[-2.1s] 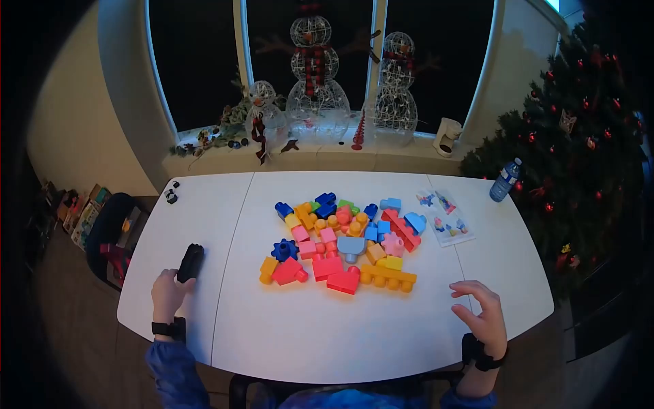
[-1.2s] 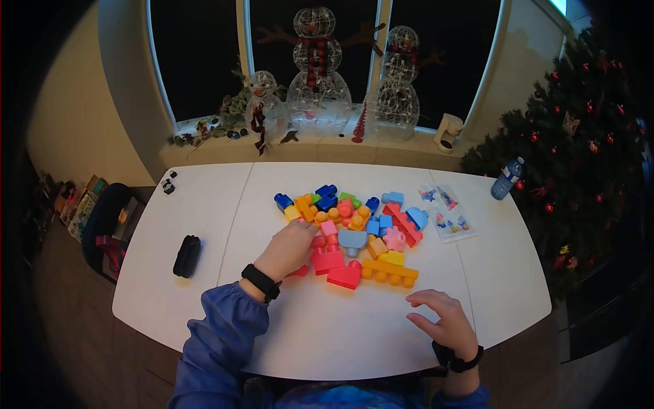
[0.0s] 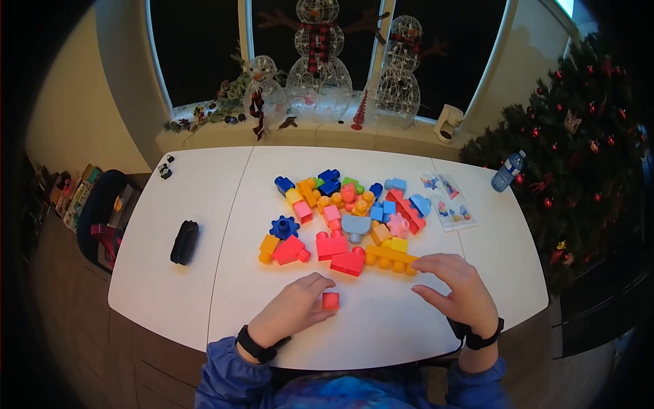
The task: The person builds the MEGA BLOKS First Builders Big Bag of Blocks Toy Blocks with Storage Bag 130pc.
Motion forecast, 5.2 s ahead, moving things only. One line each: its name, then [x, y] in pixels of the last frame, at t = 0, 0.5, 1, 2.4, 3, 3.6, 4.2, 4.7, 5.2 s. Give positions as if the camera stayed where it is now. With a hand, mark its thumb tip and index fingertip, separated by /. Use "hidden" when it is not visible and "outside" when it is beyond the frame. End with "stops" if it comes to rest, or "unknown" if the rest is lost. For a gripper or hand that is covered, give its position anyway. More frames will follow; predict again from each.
pink one-stud block: [332, 215] [326, 214] [339, 220] [356, 293] stops
pink one-stud block: [302, 212] [302, 212] [302, 212] hidden [295, 212] [357, 261] [369, 294] stops
left hand: [334, 312]/[333, 289] [338, 309]/[336, 294] [337, 308]/[336, 295] [316, 208]/[294, 192] [296, 216]/[290, 208] [352, 278]/[352, 244] [346, 306]/[345, 288] [340, 299]/[335, 273] [322, 302]/[315, 282]
right hand: [414, 290]/[415, 269] [332, 218]/[330, 205] [339, 230]/[340, 206] [368, 297]/[368, 276] [374, 295]/[371, 276] [359, 276]/[357, 246] [366, 304]/[365, 288] [369, 263]/[375, 242] [349, 201]/[344, 189]

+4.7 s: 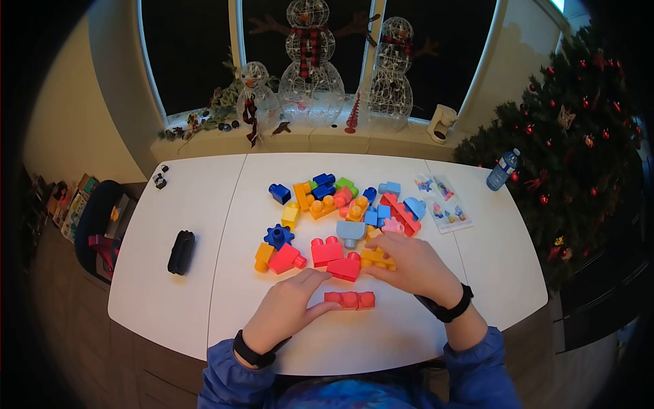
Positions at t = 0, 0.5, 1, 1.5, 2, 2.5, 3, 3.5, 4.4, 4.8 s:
pink one-stud block: [342, 197] [338, 198] [346, 183] [390, 292] [383, 299] stops
red sloped block: [344, 267] [344, 267] [344, 267] [344, 267] [344, 267] [350, 266] [352, 263] [305, 291] [325, 319] [324, 316]
left hand: [337, 305]/[331, 279] [318, 309]/[311, 289] [315, 308]/[307, 289] [333, 311]/[333, 291] [335, 309]/[338, 291] [347, 276]/[353, 253] [349, 278]/[357, 250] [309, 308]/[309, 259] [334, 332]/[336, 293] [336, 331]/[338, 291]
right hand: [365, 269]/[370, 248] [344, 207]/[338, 195] [346, 185]/[347, 176] [395, 299]/[393, 288] [380, 310]/[378, 295] [382, 306]/[384, 290] [386, 307]/[388, 292] [395, 306]/[396, 292] [377, 314]/[376, 292] [374, 310]/[373, 290]

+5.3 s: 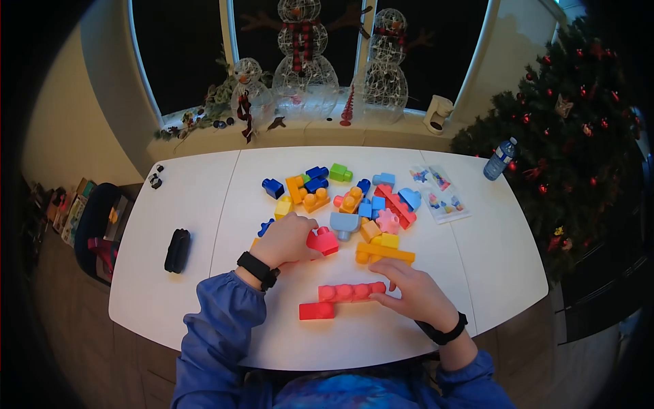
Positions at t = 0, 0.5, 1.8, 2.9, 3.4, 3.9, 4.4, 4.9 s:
red two-stud block: [323, 241] [354, 262] [352, 306] stops
red sloped block: [280, 250] [280, 250] [280, 250] [344, 263] [405, 283] [386, 309] [385, 306] [384, 302]
left hand: [318, 257]/[315, 228] [335, 277]/[356, 244] [340, 319]/[338, 281] [348, 278]/[337, 249] [333, 315]/[326, 269] [325, 323]/[325, 280] [322, 322]/[325, 282] [322, 318]/[325, 282]
right hand: [374, 299]/[372, 266] [371, 276]/[378, 245] [361, 317]/[365, 296] [350, 293]/[363, 261] [406, 299]/[409, 274] [392, 318]/[391, 302] [386, 315]/[379, 283] [385, 312]/[378, 281]

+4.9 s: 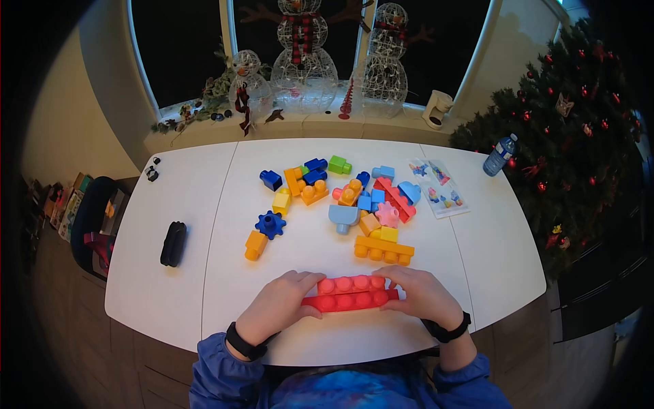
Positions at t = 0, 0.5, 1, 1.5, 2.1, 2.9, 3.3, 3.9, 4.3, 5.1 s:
long yellow four-stud block: [383, 249] [383, 249] [385, 249] [378, 252] [348, 274] stops
long pink four-stud block: [394, 198] [394, 198] [394, 198] [394, 198] [394, 198] [394, 198] [393, 198] [408, 195] [355, 289] [348, 297]
left hand: [319, 314]/[323, 277] [317, 315]/[318, 275] [315, 301]/[309, 263] [326, 282]/[325, 248] [325, 291]/[325, 268] [322, 293]/[318, 267] [313, 293]/[309, 272] [308, 290]/[303, 273] [318, 309]/[319, 278] [315, 311]/[320, 294]
right hand: [384, 308]/[377, 277] [379, 305]/[373, 273] [403, 264]/[407, 242] [400, 266]/[398, 246] [374, 274]/[372, 264] [400, 219]/[406, 213] [402, 210]/[410, 209] [416, 218]/[425, 210] [385, 299]/[378, 275] [380, 304]/[381, 294]

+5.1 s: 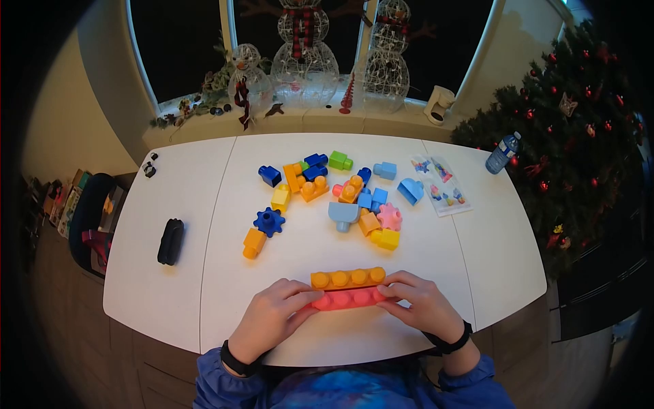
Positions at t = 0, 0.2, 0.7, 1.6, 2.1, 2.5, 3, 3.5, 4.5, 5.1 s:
yellow-orange one-stud block: [253, 242] [253, 242] [253, 242] [253, 242] [253, 242] [254, 245] [255, 247] [255, 249] [321, 277] [321, 276]
left hand: [315, 312]/[320, 295] [315, 310]/[319, 295] [321, 311]/[318, 270] [320, 308]/[322, 269] [317, 271]/[306, 228] [292, 202]/[277, 188] [293, 187]/[286, 164] [273, 233]/[258, 212] [319, 287]/[329, 271] [324, 293]/[328, 265]
right hand: [381, 305]/[382, 295] [380, 304]/[381, 294] [377, 302]/[381, 265] [376, 305]/[378, 269] stops

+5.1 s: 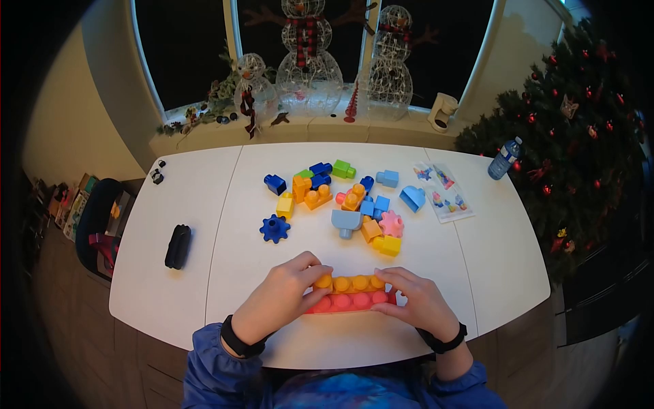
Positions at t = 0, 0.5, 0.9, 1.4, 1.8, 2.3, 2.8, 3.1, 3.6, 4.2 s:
yellow-orange two-stud block: [354, 197] [354, 197] [353, 197] [355, 251] [341, 291] stops
yellow-orange two-stud block: [300, 188] [300, 188] [300, 188] [300, 188] [300, 188] [300, 188] [300, 188] [301, 185] [328, 219] [371, 273]
left hand: [326, 297]/[330, 270] [326, 315]/[324, 264] stops
right hand: [372, 310]/[378, 274] [374, 281]/[378, 248] [349, 211]/[355, 184] [355, 272]/[350, 228] [340, 312]/[332, 268] [337, 315]/[328, 265] [368, 312]/[365, 271] [368, 310]/[366, 271] [370, 291]/[375, 242] [366, 299]/[366, 251]

